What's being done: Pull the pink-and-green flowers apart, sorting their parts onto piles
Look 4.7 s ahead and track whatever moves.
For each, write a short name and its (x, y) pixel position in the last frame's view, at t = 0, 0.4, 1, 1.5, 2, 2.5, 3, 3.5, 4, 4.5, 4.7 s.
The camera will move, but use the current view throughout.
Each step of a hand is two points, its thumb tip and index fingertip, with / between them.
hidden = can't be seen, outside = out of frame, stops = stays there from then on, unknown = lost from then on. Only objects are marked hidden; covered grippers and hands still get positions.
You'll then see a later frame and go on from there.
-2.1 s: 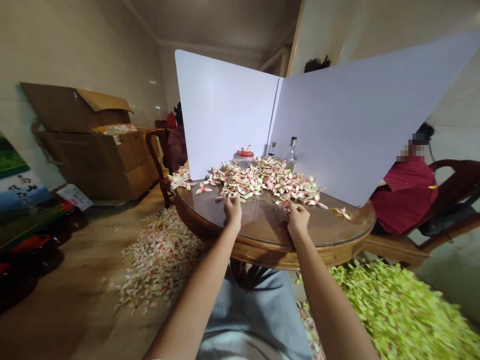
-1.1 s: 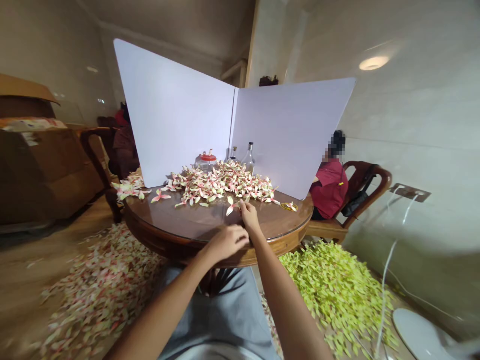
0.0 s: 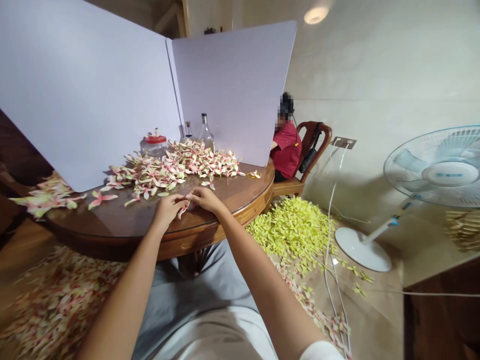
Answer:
pink-and-green flower: (185, 205) (186, 205) (186, 206) (185, 205) (185, 207) (186, 207) (186, 206) (185, 205) (188, 197) (200, 187) (199, 188)
pink-and-green petal piece: hidden hidden hidden hidden hidden hidden hidden hidden (152, 198) (167, 201) (172, 202)
left hand: (188, 202)/(187, 201) (190, 201)/(188, 203) (190, 202)/(188, 203) (190, 202)/(188, 203) (191, 200)/(186, 201) (189, 199)/(187, 201) (188, 197)/(188, 198) (187, 196)/(187, 195) (152, 190)/(150, 190) (159, 195)/(159, 195) (170, 197)/(167, 196)
right hand: (185, 196)/(189, 200) (185, 196)/(190, 200) (186, 196)/(190, 200) (186, 196)/(189, 199) (185, 197)/(189, 199) (186, 197)/(189, 199) (186, 197)/(189, 199) (186, 198)/(189, 199) (196, 193)/(195, 191) (205, 181)/(206, 182) (204, 182)/(206, 182)

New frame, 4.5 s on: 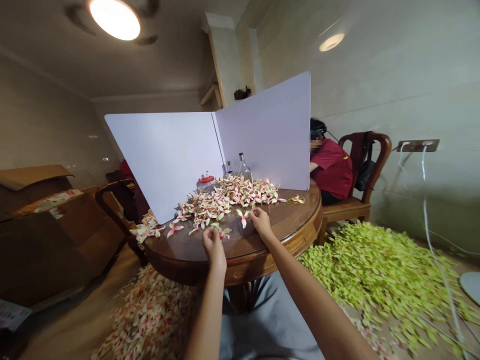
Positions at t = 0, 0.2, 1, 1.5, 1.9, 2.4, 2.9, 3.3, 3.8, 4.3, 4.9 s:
pink-and-green flower: (245, 217) (244, 218) (242, 216) (238, 231) (237, 231) (236, 229) (239, 227) (233, 224) (239, 233) (235, 232) (255, 219)
pink-and-green petal piece: hidden hidden hidden hidden hidden hidden (211, 228) (224, 223) hidden hidden (211, 228)
right hand: (248, 212)/(249, 212) (248, 212)/(249, 212) (245, 213)/(246, 212) (237, 222)/(237, 222) (237, 226)/(238, 225) (237, 227)/(238, 224) (240, 218)/(240, 217) (234, 225)/(236, 228) (236, 226)/(238, 229) (237, 227)/(237, 229) (260, 217)/(259, 212)

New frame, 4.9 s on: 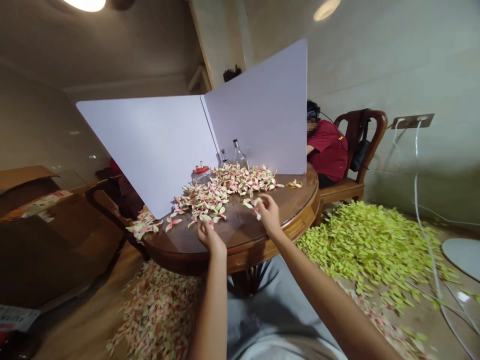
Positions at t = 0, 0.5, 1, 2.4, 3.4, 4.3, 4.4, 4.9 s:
pink-and-green flower: hidden (217, 212) (220, 211) (233, 215) (233, 217) stops
left hand: (206, 216)/(210, 216) (282, 231)/(282, 230) (221, 210)/(219, 211) (233, 218)/(232, 218) (237, 217)/(236, 215) stops
right hand: (258, 203)/(257, 198) (352, 274)/(349, 270) (317, 257)/(311, 250) (236, 213)/(235, 210) (236, 216)/(236, 213) stops

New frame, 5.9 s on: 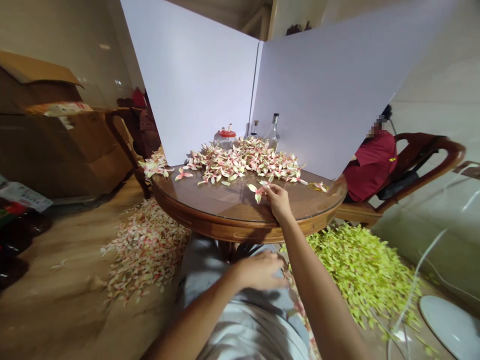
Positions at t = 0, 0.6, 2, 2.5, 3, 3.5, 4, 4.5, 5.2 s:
pink-and-green flower: (259, 191) (253, 199) (252, 195) (259, 190) (255, 191) (252, 199) stops
left hand: (293, 288)/(291, 276) (257, 196)/(256, 194) (251, 194)/(251, 196) (224, 210)/(228, 216) (287, 289)/(288, 290) (255, 198)/(255, 195) (254, 199)/(252, 197) (254, 196)/(250, 196) (251, 196)/(251, 198)
right hand: (265, 185)/(264, 188) (256, 194)/(256, 195) (253, 197)/(254, 195) (264, 188)/(266, 187) (262, 188)/(263, 189) (255, 194)/(256, 195) stops

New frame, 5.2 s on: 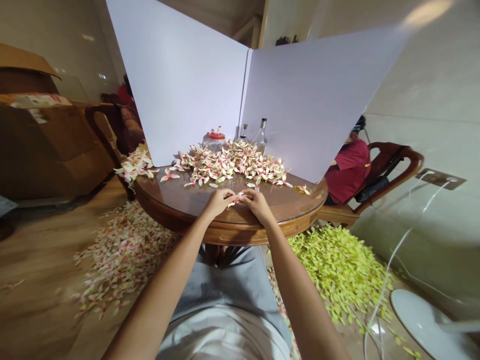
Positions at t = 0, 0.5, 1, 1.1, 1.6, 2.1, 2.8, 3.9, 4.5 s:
pink-and-green flower: (236, 200) (239, 199) (240, 190) (239, 190) (238, 191) (240, 195) (235, 199) (239, 199) (234, 198)
left hand: (237, 197)/(236, 199) (206, 183)/(208, 186) unknown
right hand: (239, 198)/(240, 195) (245, 197)/(244, 189) (247, 192)/(250, 191) (246, 192)/(250, 190) (245, 192)/(248, 190) (240, 197)/(240, 196) (236, 198)/(236, 199) (243, 197)/(244, 192) (242, 196)/(242, 198)

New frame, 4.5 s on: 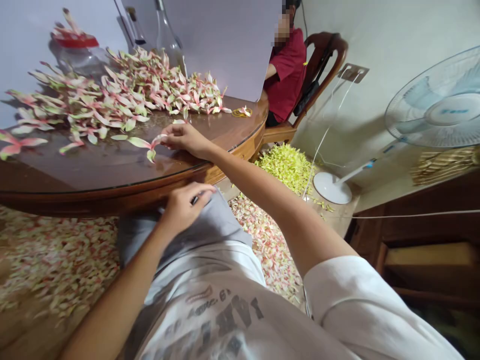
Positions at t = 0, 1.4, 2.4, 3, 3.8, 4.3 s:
pink-and-green flower: (149, 145) (150, 154) (150, 140) (160, 145) (157, 150) (157, 153)
left hand: (209, 191)/(215, 189) (152, 148)/(155, 151) (216, 202)/(220, 200) (163, 147)/(160, 143) (159, 147)/(159, 146) (158, 148)/(159, 149)
right hand: (159, 139)/(161, 141) (147, 152)/(154, 148) (157, 135)/(162, 137) (158, 146)/(162, 136) (158, 146)/(162, 134) (155, 148)/(160, 142)

